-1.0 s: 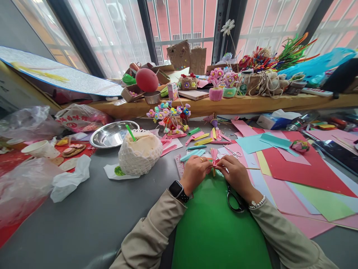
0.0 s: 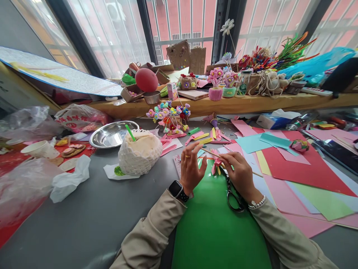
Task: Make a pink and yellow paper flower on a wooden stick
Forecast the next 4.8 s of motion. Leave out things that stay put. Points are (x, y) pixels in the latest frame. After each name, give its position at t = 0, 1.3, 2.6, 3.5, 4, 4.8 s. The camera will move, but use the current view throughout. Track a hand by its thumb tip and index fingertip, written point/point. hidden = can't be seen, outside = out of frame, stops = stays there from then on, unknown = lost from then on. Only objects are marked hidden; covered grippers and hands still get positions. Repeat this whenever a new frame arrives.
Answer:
left hand: (205, 158)/(204, 146) (211, 164)/(213, 162) (214, 170)/(214, 168) stops
right hand: (223, 160)/(220, 154) (220, 161)/(218, 163) (215, 169)/(217, 169) stops

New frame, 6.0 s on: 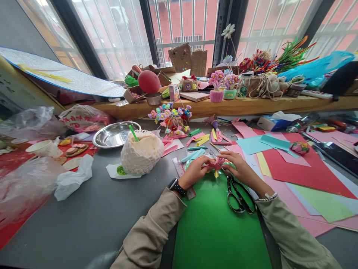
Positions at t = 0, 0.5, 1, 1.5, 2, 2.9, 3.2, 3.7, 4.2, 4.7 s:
pink and yellow paper flower: (217, 167) (218, 169) (213, 153) (210, 159) (212, 156) (216, 156) (215, 164) (213, 166) (218, 163) (216, 163)
left hand: (213, 168)/(216, 167) (216, 170)/(218, 169) (214, 163)/(207, 147) (212, 159)/(205, 147) (210, 156)/(207, 150) (208, 154)/(204, 150) (206, 153)/(203, 151) (208, 154)/(206, 152) (217, 168)/(219, 161) (214, 166)/(218, 159)
right hand: (223, 164)/(217, 157) (224, 168)/(220, 164) (223, 161)/(227, 160) (215, 167)/(217, 166) (223, 160)/(224, 155) (223, 161)/(220, 156) (220, 165)/(219, 159) (221, 167)/(216, 162) (221, 162)/(218, 159) (222, 162)/(218, 158)

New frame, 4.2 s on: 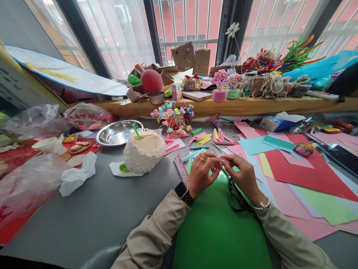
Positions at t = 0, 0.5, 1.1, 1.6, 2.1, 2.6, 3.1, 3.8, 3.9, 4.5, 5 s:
pink and yellow paper flower: (219, 163) (218, 163) (218, 163) (218, 163) (217, 166) (219, 170) (220, 172) (220, 174) (220, 175) (220, 178) (220, 178)
right hand: (223, 162)/(220, 159) (224, 162)/(219, 158) (224, 162)/(219, 158) (223, 163)/(219, 158) (224, 163)/(222, 158) (221, 166)/(224, 162) (222, 166)/(225, 164) (221, 165)/(223, 166) (220, 167)/(223, 166) stops

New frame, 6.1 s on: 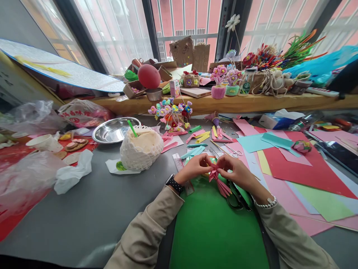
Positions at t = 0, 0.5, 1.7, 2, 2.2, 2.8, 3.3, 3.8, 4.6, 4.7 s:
pink and yellow paper flower: (216, 176) (216, 177) (214, 168) (216, 159) (215, 159) (215, 161) stops
left hand: (217, 169)/(211, 167) (216, 169)/(213, 166) (211, 153)/(215, 155) (222, 169)/(224, 162) (221, 167)/(220, 166) (219, 164)/(219, 168) (219, 164)/(220, 166) (218, 163)/(219, 166) (218, 161)/(219, 160) (219, 162)/(219, 160)
right hand: (216, 170)/(217, 168) (216, 170)/(216, 168) (219, 162)/(218, 158) (225, 155)/(224, 152) (223, 157)/(223, 154) (221, 160)/(220, 158) (220, 161)/(217, 159) (218, 160)/(216, 158) (218, 159)/(217, 161) (218, 159)/(217, 161)

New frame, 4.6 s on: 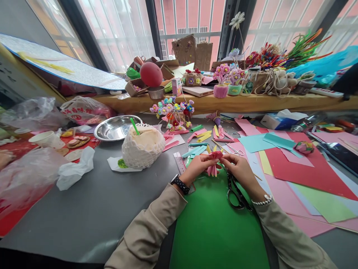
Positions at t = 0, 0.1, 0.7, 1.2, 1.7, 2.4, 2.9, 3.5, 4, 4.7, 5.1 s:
pink and yellow paper flower: (214, 159) (214, 159) (215, 161) (216, 161) (215, 163) (215, 162) (214, 161) (212, 159) (211, 156) (212, 152) (213, 169)
left hand: (220, 160)/(221, 159) (221, 161)/(221, 160) (223, 165)/(221, 163) (223, 165)/(221, 165) (220, 165)/(221, 167) (220, 164)/(220, 166) (218, 163)/(217, 166) (219, 160)/(218, 161) (219, 157)/(215, 158) (211, 155)/(210, 157) (210, 166)/(210, 165)
right hand: (220, 158)/(218, 160) (220, 158)/(219, 161) (219, 159)/(219, 161) (222, 158)/(222, 154) (223, 162)/(218, 157) (222, 161)/(220, 158) (220, 163)/(218, 159) (224, 163)/(215, 149) (224, 168)/(216, 146) (234, 154)/(234, 143) (241, 164)/(241, 164)

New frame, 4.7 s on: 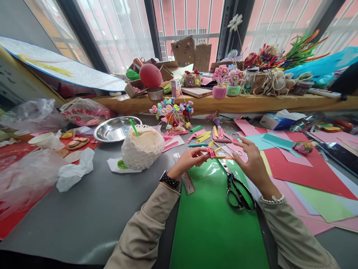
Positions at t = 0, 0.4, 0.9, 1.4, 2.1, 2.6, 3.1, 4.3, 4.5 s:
pink and yellow paper flower: (210, 152) (212, 170) (215, 170) (215, 170) (215, 170) (215, 170) (215, 170) (216, 164) (215, 162)
thin wooden stick: (234, 158) (232, 157) (229, 135) (228, 164) (231, 169) (234, 166) stops
left hand: (210, 156)/(209, 158) (210, 166)/(209, 166) (204, 151)/(204, 148) (208, 156)/(209, 160) (212, 168)/(211, 170) (212, 167)/(214, 166) stops
right hand: (233, 154)/(233, 143) (240, 164)/(240, 164) (241, 153)/(240, 153) (226, 165)/(226, 167) (218, 170)/(216, 169) (218, 166)/(213, 165) stops

